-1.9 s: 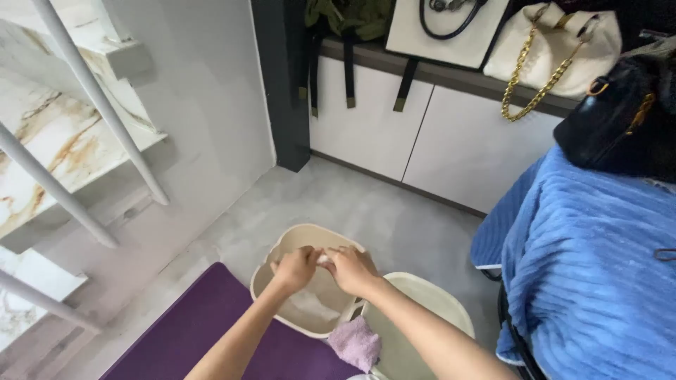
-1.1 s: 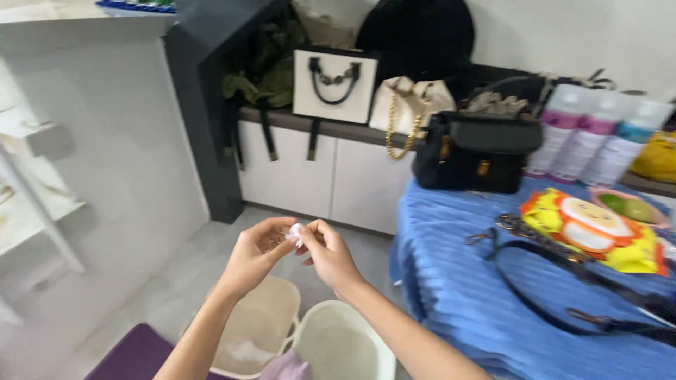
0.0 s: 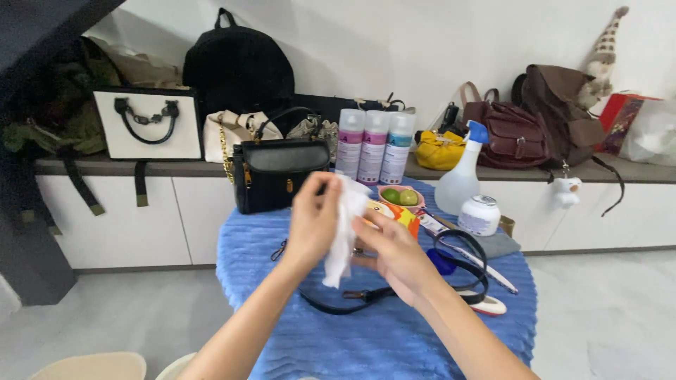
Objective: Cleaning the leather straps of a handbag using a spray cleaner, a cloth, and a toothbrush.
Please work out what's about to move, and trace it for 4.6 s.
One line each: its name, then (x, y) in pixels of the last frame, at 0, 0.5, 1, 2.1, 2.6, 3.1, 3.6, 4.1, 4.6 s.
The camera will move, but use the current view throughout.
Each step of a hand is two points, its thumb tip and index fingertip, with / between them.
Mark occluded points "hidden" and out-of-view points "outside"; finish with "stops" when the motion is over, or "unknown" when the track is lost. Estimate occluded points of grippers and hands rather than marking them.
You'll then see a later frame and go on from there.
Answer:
white cloth wipe: (345, 227) (374, 217) (372, 231) (347, 199) (356, 225) (341, 220) (330, 220) stops
clear spray bottle with blue trigger: (461, 179) (461, 179) (461, 179) (461, 179) (461, 179) (460, 179) (458, 179) (457, 132) (433, 210)
left hand: (336, 182)/(340, 181) (357, 199)/(362, 186) (379, 201)/(374, 209) (288, 154)/(327, 154) (299, 172)/(342, 171) (294, 184)/(337, 184) (289, 197)/(334, 198) (283, 188)/(336, 192) (302, 188)/(338, 184)
right hand: (345, 219)/(343, 209) (389, 196)/(399, 208) (407, 196)/(419, 207) (367, 169)/(374, 161) (367, 202)/(383, 165) (454, 149)/(489, 151) (444, 145)/(468, 144) (453, 87)/(455, 88) (395, 133)/(397, 138)

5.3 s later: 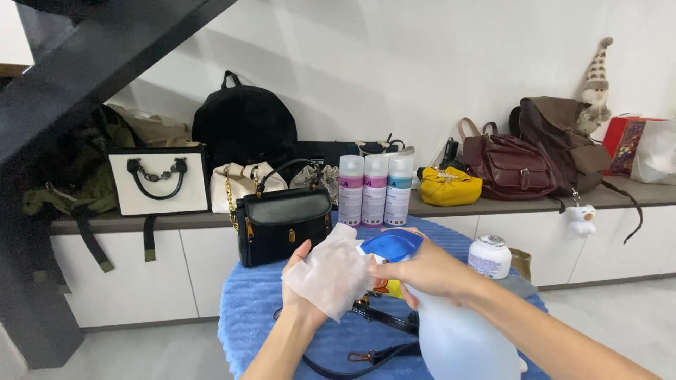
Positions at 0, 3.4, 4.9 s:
white cloth wipe: (331, 272) (337, 277) (253, 266)
clear spray bottle with blue trigger: (449, 322) (456, 226) (457, 215)
black leather bag strap: (386, 332) (386, 332) (407, 336)
left hand: (311, 241)/(339, 238) (303, 261)/(346, 239) (283, 233)/(306, 243)
right hand: (365, 269)/(385, 276) (439, 187)/(486, 181) (287, 311)/(303, 304)

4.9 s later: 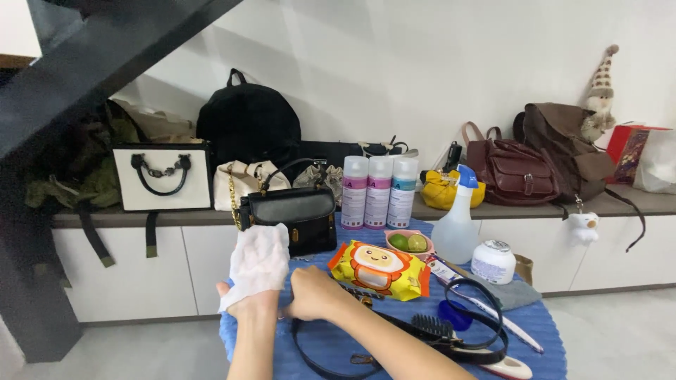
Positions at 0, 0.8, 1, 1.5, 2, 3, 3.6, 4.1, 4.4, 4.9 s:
white cloth wipe: (258, 264) (383, 261) (384, 273) (372, 275) (376, 277) (371, 257) (375, 275) (367, 295) (366, 295) (377, 281)
black leather bag strap: (412, 338) (397, 321) (397, 325) (396, 327) (400, 329) (394, 317) (392, 326) stops
left hand: (288, 231)/(311, 242) (396, 231)/(404, 235) (406, 242)/(410, 243) (399, 246)/(400, 250) (410, 240)/(407, 262) (385, 226)/(387, 253) (394, 221)/(402, 249) (406, 233)/(394, 264) (398, 237)/(392, 264) (404, 250)/(398, 270)
right hand: (290, 309)/(306, 303) (404, 233)/(404, 230) (410, 230)/(408, 227) (419, 223)/(416, 224) (411, 229)/(410, 234) (451, 212)/(446, 215) (414, 228)/(410, 231) (418, 221)/(415, 233) (434, 217)/(426, 230) (413, 230)/(415, 223)

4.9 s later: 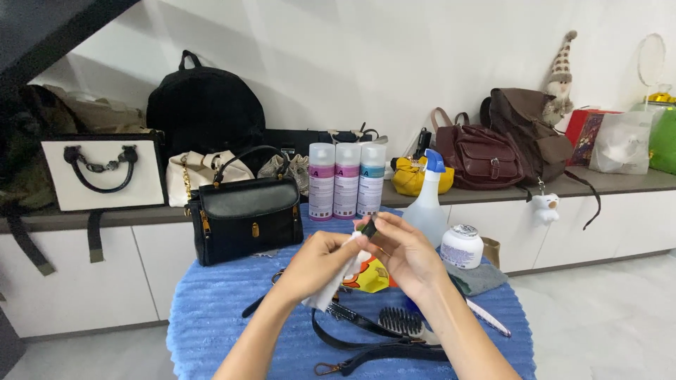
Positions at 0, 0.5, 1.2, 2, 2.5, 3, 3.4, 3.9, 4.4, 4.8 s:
white cloth wipe: (336, 277) (352, 274) (351, 256) (352, 263) (322, 246) (364, 271) (360, 252) (365, 276) (334, 236) (305, 230)
black leather bag strap: (359, 322) (364, 327) (366, 304) (371, 297) (370, 285) (392, 252) (393, 284) (379, 306) (358, 295) (346, 232)
left hand: (364, 241)/(358, 263) (365, 234)/(363, 209) (360, 237)/(363, 257) (369, 232)/(362, 259) (335, 214)/(340, 243) (358, 253)/(357, 273) (357, 221)/(374, 242) (387, 263)/(380, 248) (354, 232)/(350, 234) (294, 202)/(315, 232)
right hand: (374, 219)/(376, 212) (353, 231)/(357, 222) (444, 202)/(437, 201) (436, 197)/(422, 202) (431, 194)/(409, 197) (432, 196)/(414, 212) (408, 203)/(386, 218) (397, 202)/(366, 208) (330, 258)/(331, 261) (370, 231)/(359, 242)

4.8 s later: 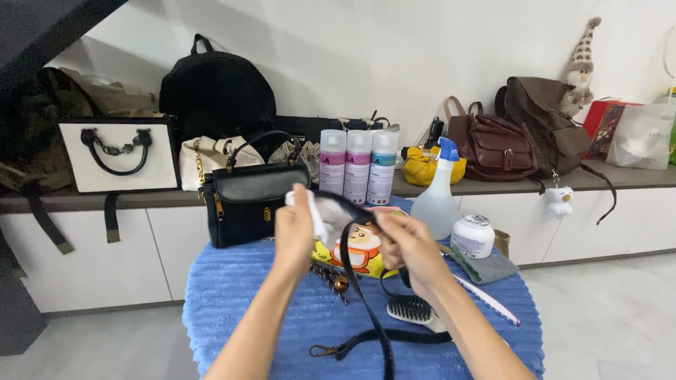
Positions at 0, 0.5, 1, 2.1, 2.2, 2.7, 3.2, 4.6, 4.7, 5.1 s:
white cloth wipe: (317, 216) (361, 240) (347, 234) (271, 196) (263, 194) (214, 200) (376, 218) (314, 196) (352, 213) (365, 225)
black leather bag strap: (357, 220) (369, 217) (400, 209) (410, 192) (409, 192) (436, 183) (383, 210) (411, 196) (409, 195) (355, 192)
left hand: (306, 188)/(326, 218) (356, 233)/(360, 242) (351, 232)/(355, 248) (279, 190)/(290, 219) (268, 186)/(280, 211) (210, 191)/(234, 196) (379, 223)/(375, 205) (305, 184)/(323, 185) (337, 195)/(355, 203) (375, 203)/(378, 225)
right hand: (381, 218)/(370, 229) (367, 218)/(370, 220) (417, 196)/(417, 226) (460, 184)/(449, 213) (451, 185)/(442, 213) (459, 189)/(438, 214) (401, 203)/(388, 222) (430, 199)/(411, 188) (416, 204)/(397, 191) (370, 224)/(361, 215)

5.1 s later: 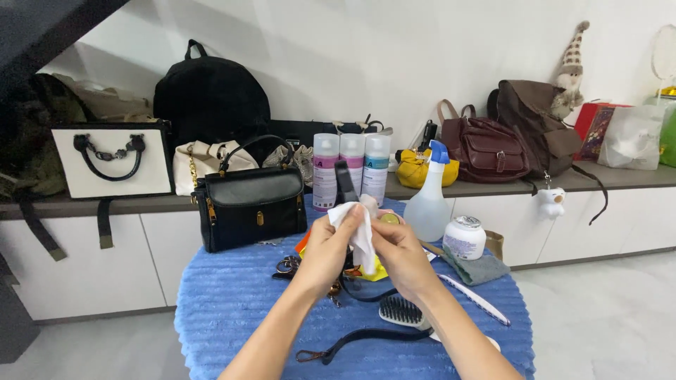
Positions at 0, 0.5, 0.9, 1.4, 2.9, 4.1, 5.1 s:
white cloth wipe: (357, 227) (362, 246) (358, 242) (337, 238) (302, 225) (259, 213) (327, 242)
black leather bag strap: (346, 195) (382, 202) (389, 210) (386, 219) (390, 213) (382, 218) (368, 243)
left hand: (366, 205)/(369, 227) (378, 224)/(372, 257) (385, 229)/(363, 262) (360, 224)/(344, 256) (328, 205)/(319, 238) (279, 191)/(269, 220) (354, 232)/(344, 260)
right hand: (362, 226)/(353, 217) (383, 209)/(353, 218) (391, 202)/(376, 213) (408, 196)/(391, 205) (437, 192)/(424, 199) (448, 204)/(438, 209) (348, 228)/(355, 252)

